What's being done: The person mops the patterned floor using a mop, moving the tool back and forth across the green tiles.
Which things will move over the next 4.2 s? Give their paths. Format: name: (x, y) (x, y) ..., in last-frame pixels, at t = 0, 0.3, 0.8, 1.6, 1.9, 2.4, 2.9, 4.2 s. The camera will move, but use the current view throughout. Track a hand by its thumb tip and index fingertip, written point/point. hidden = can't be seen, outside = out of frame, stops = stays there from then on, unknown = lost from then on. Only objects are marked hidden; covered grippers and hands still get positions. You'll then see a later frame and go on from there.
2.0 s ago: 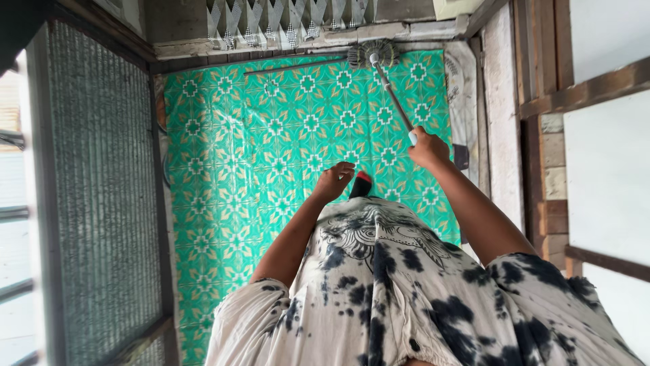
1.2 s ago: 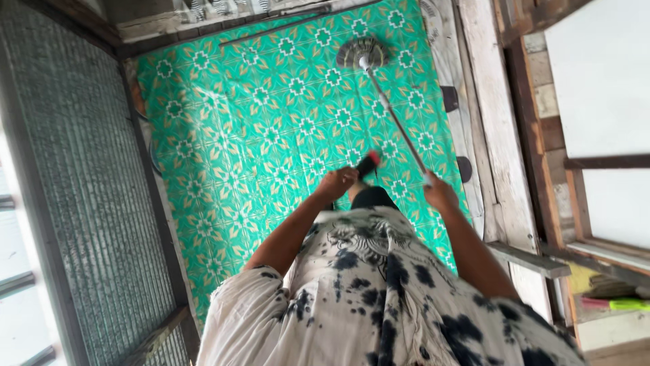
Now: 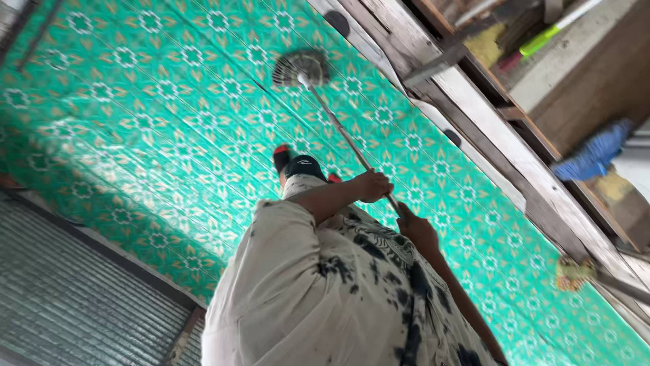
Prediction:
spin mop with grey head and metal handle: (336, 123) (325, 104) (284, 35) outside outside outside (313, 42) (309, 39)
left hand: (386, 196)/(386, 193) (395, 170)/(398, 162) (340, 100)/(343, 97) (240, 78)/(230, 72) (246, 68)/(239, 63) (271, 76)/(269, 71) (331, 108)/(331, 103) (353, 118)/(347, 96)
right hand: (398, 220)/(401, 201) (417, 192)/(416, 169) (355, 116)/(354, 99) outside outside (344, 23)/(339, 6) (401, 95)/(396, 78) (384, 96)/(383, 84)

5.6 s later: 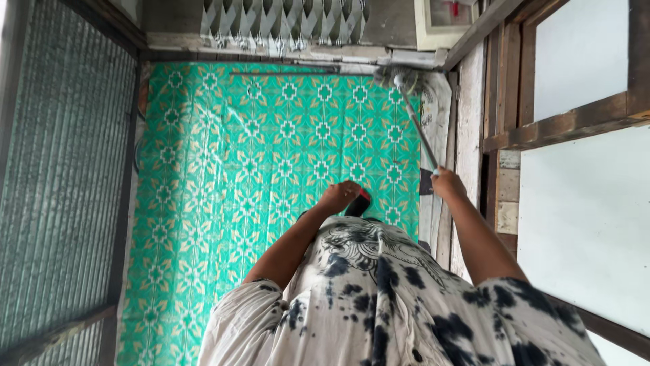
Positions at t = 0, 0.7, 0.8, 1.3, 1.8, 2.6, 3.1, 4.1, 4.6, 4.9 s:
spin mop with grey head and metal handle: (410, 111) (394, 167) (390, 180) (366, 236) (356, 257) (375, 154) (383, 101) (387, 130) (367, 205) (364, 235)
left hand: (356, 192)/(358, 187) (376, 233)/(379, 228) (379, 250)/(382, 243) (378, 329)/(393, 320) (365, 351)/(375, 343) (364, 223)/(367, 212) (344, 203)/(345, 195) (355, 191)/(357, 183) (373, 265)/(379, 258) (373, 319)/(388, 311)
right hand: (431, 172)/(439, 162) (419, 262)/(425, 249) (416, 276)/(422, 262) (384, 357)/(394, 343) outside (403, 224)/(408, 214) (409, 165)/(414, 160) (409, 215)/(416, 193) (385, 302)/(394, 284) (379, 351)/(391, 333)

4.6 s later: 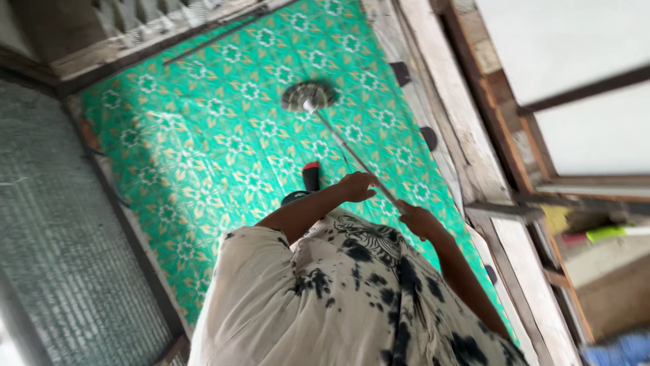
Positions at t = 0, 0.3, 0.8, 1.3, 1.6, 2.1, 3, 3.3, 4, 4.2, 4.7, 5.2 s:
spin mop with grey head and metal handle: (339, 140) (352, 170) (347, 178) (303, 120) (284, 84) (263, 35) (284, 57) (297, 88) (325, 153) (328, 167) (305, 135) (276, 80)
left hand: (374, 194)/(377, 185) (397, 241)/(408, 227) (394, 246)/(397, 236) (346, 173)/(349, 154) (319, 148)/(315, 128) (292, 131)/(286, 119) (306, 125)/(303, 118) (324, 156)/(320, 140) (376, 215)/(379, 202) (384, 232)/(385, 222) (350, 194)/(354, 177) (292, 155)/(292, 149)
right hand: (398, 219)/(400, 199) (414, 263)/(417, 243) (409, 268)/(411, 248) (362, 182)/(357, 170) (340, 131)/(337, 119) (315, 82)/(315, 75) (345, 112)/(343, 99) (356, 147)/(355, 131) (389, 227)/(393, 211) (404, 247)/(405, 232) (364, 203)/(363, 191) (334, 125)/(331, 113)

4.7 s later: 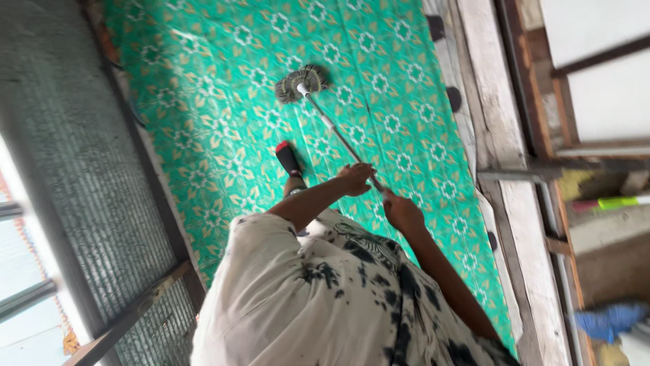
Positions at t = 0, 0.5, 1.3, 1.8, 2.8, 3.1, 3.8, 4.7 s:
spin mop with grey head and metal handle: (329, 123) (304, 61) (280, 2) (293, 23) (364, 159) (371, 180) (328, 112) (295, 16)
left hand: (370, 188)/(375, 171) (315, 144)/(314, 137) (301, 102)/(300, 98) (313, 97)/(312, 93) (397, 229)/(408, 211) (408, 251)/(413, 240) (341, 185)/(343, 165) (304, 140)/(300, 133)
right hand: (386, 202)/(385, 189) (361, 116)/(359, 102) (332, 45)/(328, 41) (347, 77)/(346, 63) (422, 256)/(423, 237) (441, 284)/(442, 265) (380, 187)/(380, 170) (343, 70)/(342, 60)

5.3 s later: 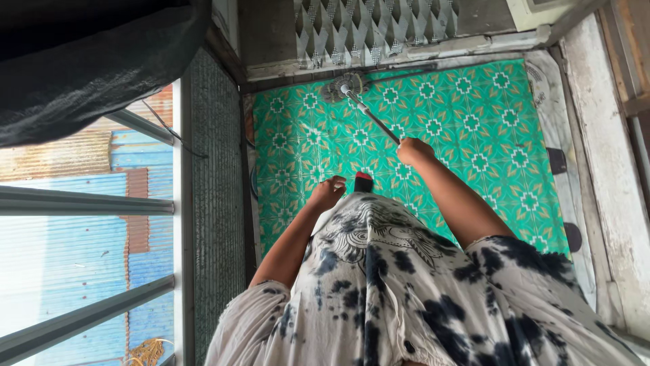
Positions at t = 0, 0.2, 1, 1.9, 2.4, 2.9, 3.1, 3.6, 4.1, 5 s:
spin mop with grey head and metal handle: (363, 108) (367, 121) (380, 216) (377, 235) (356, 185) (346, 121) (350, 97) (339, 79) (355, 88) (377, 212)
left hand: (344, 188)/(343, 180) (352, 197)/(352, 188) (396, 283)/(401, 270) (401, 294)/(408, 294) (378, 248)/(379, 221) (332, 225)/(324, 205) (324, 222)/(316, 204) (323, 168)/(317, 154) (341, 167)/(336, 153) (392, 279)/(402, 262)
right hand: (399, 151)/(403, 146) (404, 176)/(409, 163) (421, 305)/(427, 285) (411, 337)/(419, 317) (388, 260)/(392, 247) (377, 180)/(382, 169) (379, 154)/(384, 144) (361, 121)/(368, 112) (392, 137)/(397, 127) (409, 304)/(416, 289)

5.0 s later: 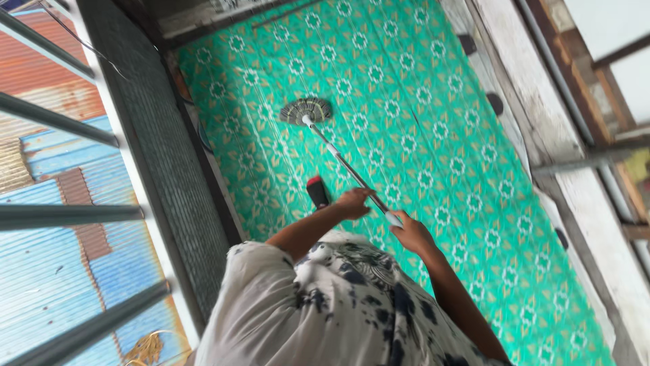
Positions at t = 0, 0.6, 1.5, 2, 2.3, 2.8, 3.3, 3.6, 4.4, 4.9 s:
spin mop with grey head and metal handle: (334, 151) (331, 203) (219, 127) (285, 150) (340, 174) (339, 156) (298, 98) (302, 104) (335, 128) (313, 72)
left hand: (369, 211)/(374, 192) (390, 266)/(392, 257) (267, 177)/(271, 166) (338, 201)/(341, 187) (397, 242)/(397, 232) (382, 224)/(386, 214) (334, 155)/(338, 144) (344, 165)/(348, 150) (376, 190)/(379, 188) (344, 139)/(346, 117)
right hand: (389, 226)/(392, 211) (404, 279)/(406, 268) (263, 191)/(268, 182) (344, 217)/(347, 206) (415, 256)/(418, 246) (397, 239)/(400, 230) (342, 170)/(347, 153) (354, 183)/(358, 167) (385, 213)/(390, 195) (367, 136)/(363, 119)

